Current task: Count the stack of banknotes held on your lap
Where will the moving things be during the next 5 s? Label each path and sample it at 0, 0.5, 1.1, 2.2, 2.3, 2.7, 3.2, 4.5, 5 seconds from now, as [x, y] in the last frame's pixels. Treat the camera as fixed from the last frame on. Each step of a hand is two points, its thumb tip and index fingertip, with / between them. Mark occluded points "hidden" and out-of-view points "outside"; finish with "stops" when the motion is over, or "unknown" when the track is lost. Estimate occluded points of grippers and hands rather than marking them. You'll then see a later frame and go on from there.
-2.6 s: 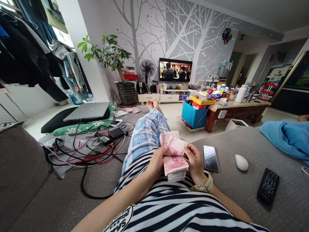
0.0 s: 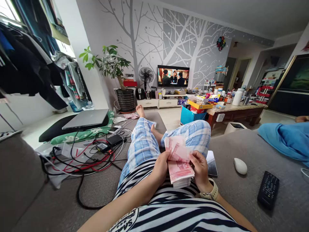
right hand: [190, 155]/[191, 162] [190, 154]/[190, 160] [192, 157]/[187, 160] [186, 153]/[186, 158] [186, 154]/[186, 159] stops

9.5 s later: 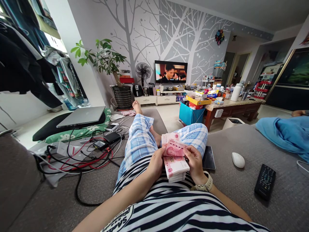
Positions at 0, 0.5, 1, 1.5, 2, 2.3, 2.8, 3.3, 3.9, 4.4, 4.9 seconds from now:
left hand: [167, 148]/[170, 151] [166, 147]/[172, 149] [172, 149]/[173, 150] [166, 147]/[171, 151] [167, 147]/[170, 151] [167, 148]/[170, 151] [167, 148]/[172, 151] [168, 148]/[172, 151] [172, 152]/[173, 152] [167, 146]/[171, 148] [167, 148]/[169, 150]

